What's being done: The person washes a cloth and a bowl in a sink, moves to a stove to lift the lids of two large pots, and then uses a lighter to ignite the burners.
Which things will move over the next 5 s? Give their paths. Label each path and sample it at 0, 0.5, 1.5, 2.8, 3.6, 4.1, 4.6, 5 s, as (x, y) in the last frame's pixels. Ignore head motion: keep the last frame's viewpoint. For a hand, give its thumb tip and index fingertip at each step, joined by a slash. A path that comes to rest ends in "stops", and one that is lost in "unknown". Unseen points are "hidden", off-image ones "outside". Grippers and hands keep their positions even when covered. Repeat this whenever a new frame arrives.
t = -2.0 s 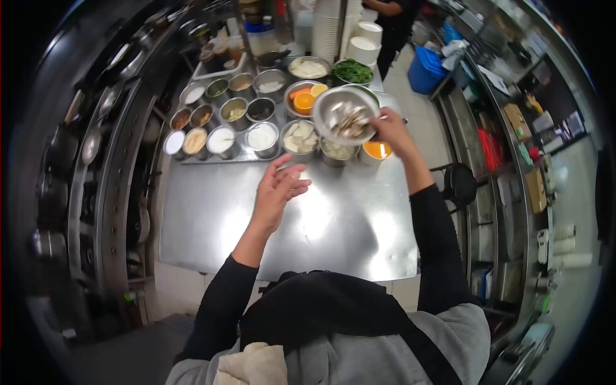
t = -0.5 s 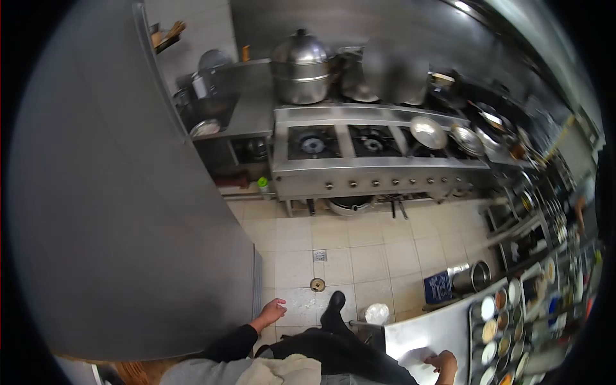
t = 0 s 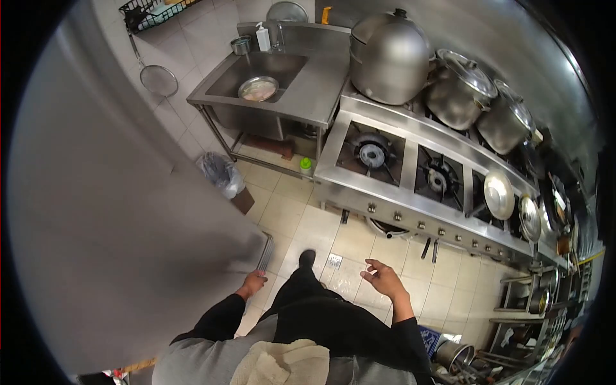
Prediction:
curved chrome faucet spout: (277, 31) (277, 31) (277, 31) (274, 23) (265, 24) stops
pale pink cloth: hidden hidden (266, 87) (266, 87) (260, 83) (253, 59) (252, 42) (255, 56)
left hand: (267, 278)/(266, 274) (287, 193)/(284, 193) (305, 80)/(306, 76) (279, 44)/(283, 49) (233, 71)/(234, 75) (254, 61)/(259, 61) (251, 45)/(254, 46) (255, 59)/(263, 61)
right hand: (367, 274)/(373, 261) (380, 198)/(384, 191) (347, 103)/(352, 102) (271, 23)/(279, 24) (258, 84)/(260, 85) (256, 62)/(257, 68) (252, 51)/(253, 47) (254, 54)/(257, 61)

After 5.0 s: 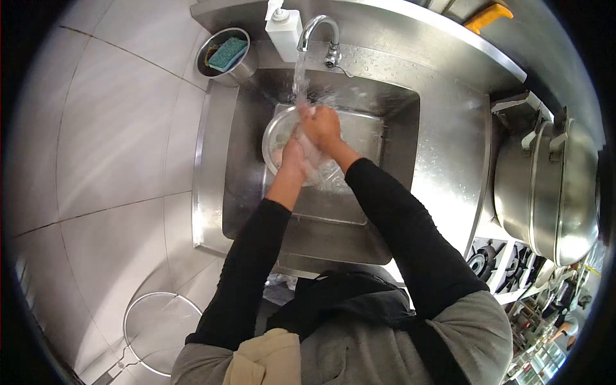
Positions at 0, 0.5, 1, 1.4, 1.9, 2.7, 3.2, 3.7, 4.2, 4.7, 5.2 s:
pale pink cloth: (308, 146) (288, 139) (292, 136) (298, 163) (282, 132) (332, 146) (280, 111) (360, 105) (422, 114) stops
pink cloth: (307, 161) (307, 161) (307, 161) (307, 161) (307, 161) (307, 161) (307, 161) (307, 161) (300, 139) (293, 114) (285, 113)
left hand: (295, 123)/(315, 119) (274, 114)/(288, 112) (287, 131)/(303, 125) (283, 147)/(297, 145) (290, 126)/(294, 118) (330, 133)/(315, 111) (267, 94)/(292, 90) (313, 107)/(319, 100) (293, 138)/(292, 136) (289, 111)/(308, 112) (275, 124)/(271, 115)
right hand: (291, 114)/(300, 125) (290, 107)/(295, 102) (264, 153)/(273, 148) (282, 135)/(288, 136) (270, 119)/(262, 109) (310, 118)/(300, 107) (264, 92)/(272, 89) (375, 66)/(374, 79) (309, 139)/(300, 113) (280, 126)/(292, 124) (265, 98)/(275, 91)

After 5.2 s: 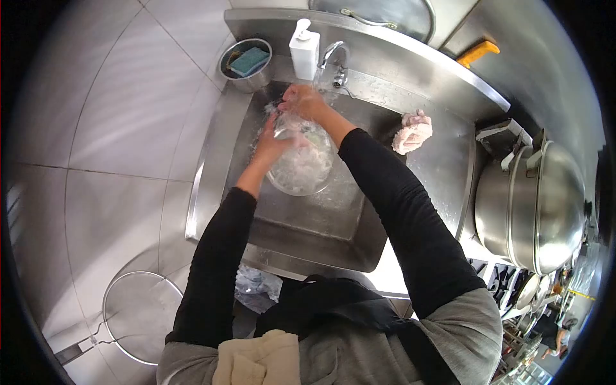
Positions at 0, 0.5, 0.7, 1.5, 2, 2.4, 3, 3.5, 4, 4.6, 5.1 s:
pink cloth: (291, 123) (301, 111) (316, 118) (359, 142) stops
white cloth: hidden hidden hidden (270, 125) (301, 121) (300, 127) (414, 127) stops
cream cloth with pink trim: hidden hidden hidden hidden hidden hidden hidden (310, 159) (270, 113) (284, 130) (416, 135)
left hand: (284, 129)/(280, 121) (300, 117)/(308, 114) (311, 104)/(323, 103) (273, 112)/(272, 111) (300, 141)/(297, 127) (281, 132)/(300, 129) (300, 160)/(292, 152) (314, 152)/(310, 138) (281, 128)/(280, 120) (298, 113)/(311, 112) (307, 152)/(296, 137)
right hand: (280, 105)/(289, 100) (300, 108)/(303, 103) (310, 115)/(311, 114) (295, 154)/(293, 134) (306, 114)/(312, 110) (283, 144)/(284, 138) (430, 130)/(442, 115) (317, 166)/(321, 146) (276, 112)/(277, 100) (297, 117)/(300, 119) (427, 101)/(431, 100)

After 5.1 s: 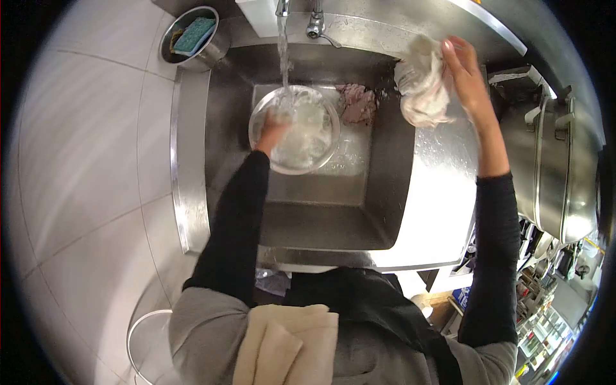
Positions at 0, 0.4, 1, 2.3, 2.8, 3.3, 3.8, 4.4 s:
cream cloth with pink trim: (426, 85) (437, 109) stops
mint green cloth: hidden (312, 139) (282, 75) (427, 87) stops
beige cloth: hidden hidden hidden hidden (279, 113) (287, 136) (281, 139) (281, 141)
left hand: (293, 120)/(276, 105) (306, 125)/(305, 129) (251, 89)/(267, 80) (295, 133)/(290, 124) (258, 123)/(266, 121) (278, 120)/(296, 119) (295, 123)/(304, 114) (285, 112)/(305, 118)
right hand: (445, 44)/(444, 41) (330, 142)/(329, 120) (244, 116)/(248, 105) (428, 83)/(441, 61) (294, 102)/(287, 108) (277, 117)/(292, 118) (265, 129)/(279, 138) (284, 118)/(288, 125)

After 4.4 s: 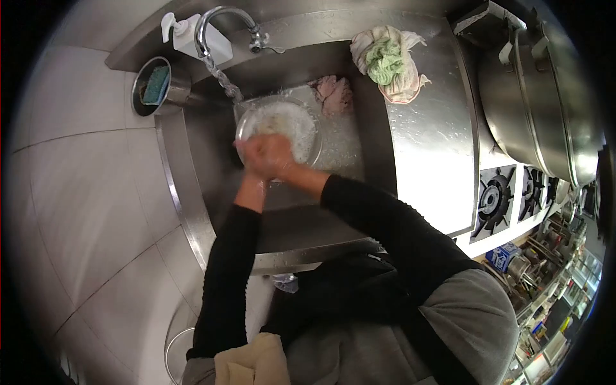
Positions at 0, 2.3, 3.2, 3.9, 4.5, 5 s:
steel washing bowl: (279, 135) (279, 135) (279, 135) (279, 140) (278, 173) (217, 182)
beige cloth: (262, 154) (390, 77) (424, 92) stops
yellow-green cloth: hidden hidden (345, 121) (425, 118) stops
left hand: (253, 129)/(273, 128) (280, 152)/(279, 148) (282, 121)/(283, 117) (251, 150)/(239, 141) (266, 182)/(263, 178) (283, 215)/(284, 208)
right hand: (253, 134)/(262, 138) (409, 105)/(440, 78) (335, 105)/(332, 105) (311, 143)/(327, 131) (292, 204)/(290, 202) (229, 220)/(225, 207)

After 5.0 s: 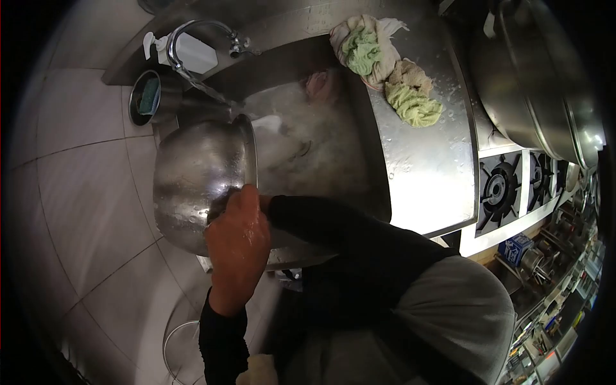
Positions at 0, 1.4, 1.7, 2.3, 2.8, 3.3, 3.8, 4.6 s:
steel washing bowl: (205, 183) (265, 138) stops
pale pink cloth: (322, 89) (278, 143) (265, 156) (270, 149) (273, 144) (273, 144) (273, 144) hidden
pink cloth: (315, 84) (273, 128) (242, 145) (254, 136) (263, 129) (263, 129) (263, 129) hidden
white cloth: (343, 38) (343, 38) (343, 38) (350, 35) (226, 108) (255, 139) (255, 139) hidden
cream cloth with pink trim: (383, 65) (383, 65) (383, 65) (375, 42) (237, 136) (250, 149) stops
mint green cloth: (362, 51) (362, 51) (362, 51) (350, 49) (223, 118) (253, 158) (253, 158) hidden
beige cloth: (410, 76) (410, 76) (410, 76) (391, 65) (243, 131) (269, 139) (269, 139) hidden
yellow-green cloth: (414, 105) (414, 105) (414, 105) (386, 88) (234, 124) (285, 152) stops
left hand: (251, 210)/(250, 202) (288, 150)/(283, 129) (255, 140)/(247, 124) (388, 83)/(384, 55) (227, 114)/(234, 111) (236, 149)/(232, 138) (207, 201)/(205, 193) (192, 80)/(198, 78)
right hand: (224, 219)/(221, 207) (281, 157)/(276, 131) (446, 215)/(476, 179) (417, 220)/(462, 189) (394, 35)/(419, 21) (308, 80)/(303, 73) (313, 116)/(309, 116) (193, 88)/(188, 98)

